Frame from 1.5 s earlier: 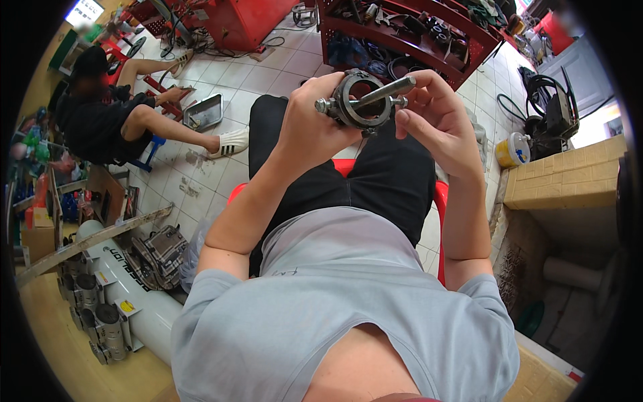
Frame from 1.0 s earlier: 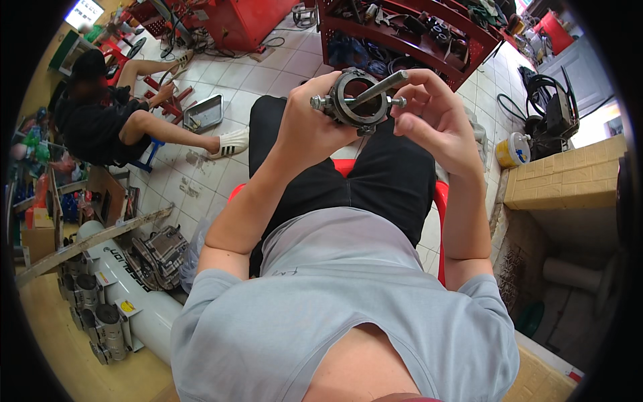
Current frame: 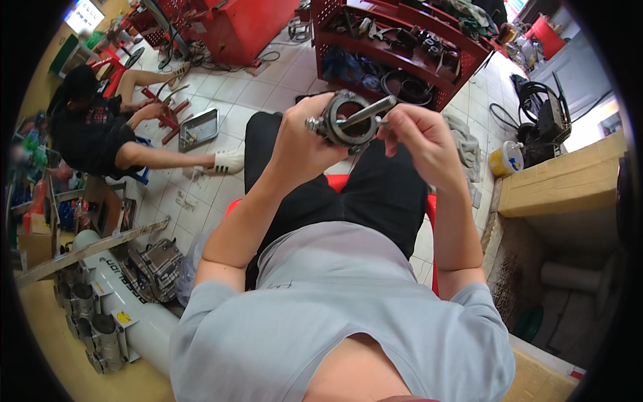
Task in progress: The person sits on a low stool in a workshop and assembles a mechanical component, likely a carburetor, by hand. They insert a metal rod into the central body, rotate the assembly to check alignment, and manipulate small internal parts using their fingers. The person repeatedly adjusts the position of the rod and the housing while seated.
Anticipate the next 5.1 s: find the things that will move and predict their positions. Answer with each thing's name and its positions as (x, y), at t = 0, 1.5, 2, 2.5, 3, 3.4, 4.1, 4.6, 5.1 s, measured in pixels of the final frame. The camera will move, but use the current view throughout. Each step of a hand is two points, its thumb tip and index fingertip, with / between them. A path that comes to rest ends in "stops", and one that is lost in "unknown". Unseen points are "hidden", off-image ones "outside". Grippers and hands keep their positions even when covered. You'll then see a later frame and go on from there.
silver hex bolt with nut: (313, 125) (311, 118) (314, 119) (320, 114) (327, 118) (329, 122) (326, 122) stops
right hand: (389, 115)/(380, 129) (390, 112)/(381, 120) (390, 119)/(383, 108) (390, 109)/(383, 101) (391, 112)/(388, 110) (394, 115)/(387, 99) (395, 114)/(388, 98) stops

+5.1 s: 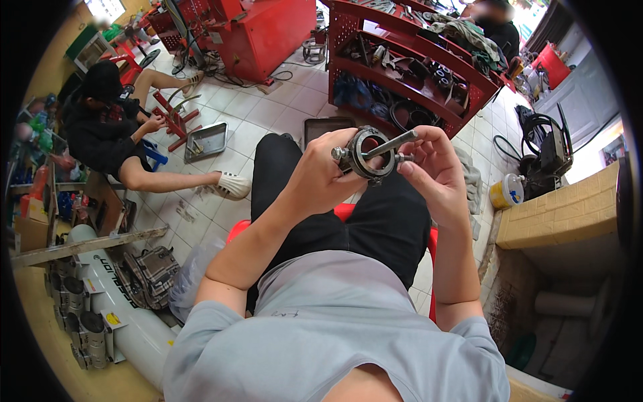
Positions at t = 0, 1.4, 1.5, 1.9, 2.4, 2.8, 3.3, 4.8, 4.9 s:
cylindrical metal housing with central rod: (372, 155) (365, 141) (362, 139) (365, 142) (363, 144) (365, 146) (362, 144) (348, 142) (351, 144)
silver hex bolt with nut: (405, 158) (393, 145) (392, 143) (391, 145) (396, 150) (396, 151) (395, 147) (391, 137) (387, 136)
silver hex bolt with nut: (340, 154) (335, 141) (333, 138) (335, 142) (332, 140) (333, 144) (330, 142) (325, 117) (330, 120)
left hand: (377, 171)/(372, 153) (364, 154)/(369, 141) (363, 151)/(368, 140) (363, 154)/(368, 143) (362, 157)/(367, 144) (368, 157)/(368, 147) (365, 155)/(366, 143) (361, 135)/(365, 138) (364, 137)/(369, 141)
right hand: (409, 158)/(406, 133) (406, 142)/(402, 138) (406, 141)/(403, 133) (402, 139)/(385, 141) (402, 148)/(391, 139) (404, 145)/(392, 141) (405, 143)/(393, 135) (398, 141)/(403, 137) (385, 139)/(388, 130)

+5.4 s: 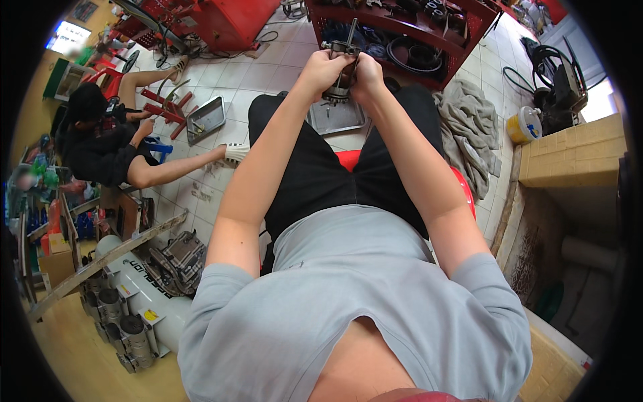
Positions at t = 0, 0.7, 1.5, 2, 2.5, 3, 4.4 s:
cylindrical metal housing with central rod: (342, 68) (335, 64) (318, 66) (318, 61) (317, 58) (317, 58) (322, 60)
silver hex bolt with nut: (325, 45) (323, 44) (301, 57) (301, 57) (299, 55) (299, 55) (306, 55)
left hand: (353, 55)/(353, 61) (341, 52)/(344, 57) (325, 57)/(322, 57) (331, 55)/(327, 56) (329, 53)/(325, 54) (329, 54)/(327, 55) (335, 58)/(330, 58)
right hand: (352, 56)/(347, 57) (350, 57)/(342, 59) (350, 75)/(344, 78) (339, 59)/(339, 56) (341, 49)/(337, 50) (341, 51)/(335, 50) (343, 55)/(346, 60)

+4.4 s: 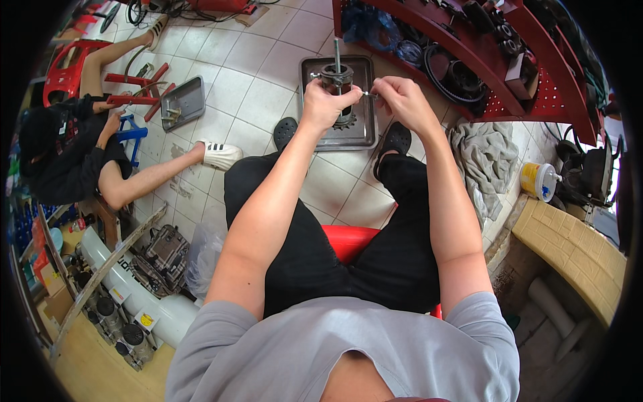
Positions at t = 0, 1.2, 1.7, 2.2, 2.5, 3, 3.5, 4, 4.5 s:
silver hex bolt with nut: (368, 93) (379, 68) (373, 79) (370, 83) (372, 79) (366, 81) (361, 83) stops
right hand: (373, 88)/(375, 94) (383, 78)/(382, 75) (382, 82)/(382, 77) (378, 84)/(377, 79) (381, 82)/(380, 77) (375, 86)/(375, 81) (366, 83)/(367, 88) (365, 84)/(363, 93) (363, 85)/(364, 92)

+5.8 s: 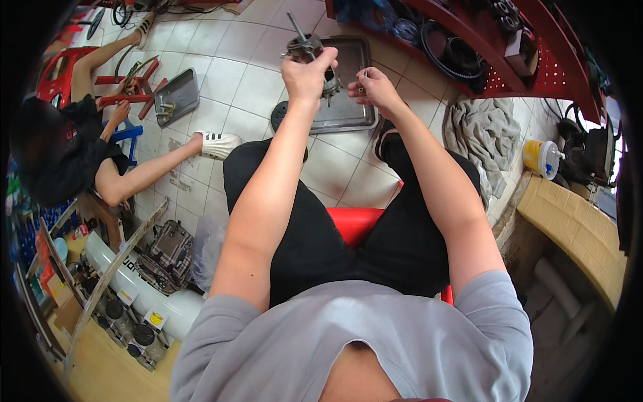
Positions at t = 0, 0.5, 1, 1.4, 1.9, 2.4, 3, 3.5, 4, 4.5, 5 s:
cylindrical metal housing with central rod: (313, 60) (308, 56) (313, 59) (319, 89) (309, 114) (314, 105) (366, 80) (374, 56) (383, 54) stops
silver hex bolt with nut: (361, 90) (354, 92) (353, 95) (350, 100) (337, 119) hidden hidden hidden hidden hidden hidden
silver hex bolt with nut: (284, 54) (277, 53) (283, 52) (303, 80) hidden hidden (350, 68) (354, 51) (359, 50) (352, 58) (358, 54)
left hand: (335, 51)/(326, 50) (328, 46)/(318, 47) (333, 50)/(323, 49) (337, 86)/(328, 86) (322, 110)/(311, 111) (328, 100)/(320, 101) (352, 83)/(360, 81) (353, 57)/(351, 45) (359, 56)/(357, 47) (349, 50)/(349, 63) (354, 53)/(356, 54)
right hand: (358, 73)/(355, 77) (354, 81)/(352, 84) (353, 83)/(350, 86) (348, 87)/(347, 90) (338, 107)/(336, 107) (342, 100)/(341, 99) (353, 73)/(354, 67) (356, 68)/(365, 53) (364, 62)/(382, 49) (361, 71)/(379, 51) (364, 68)/(382, 50)

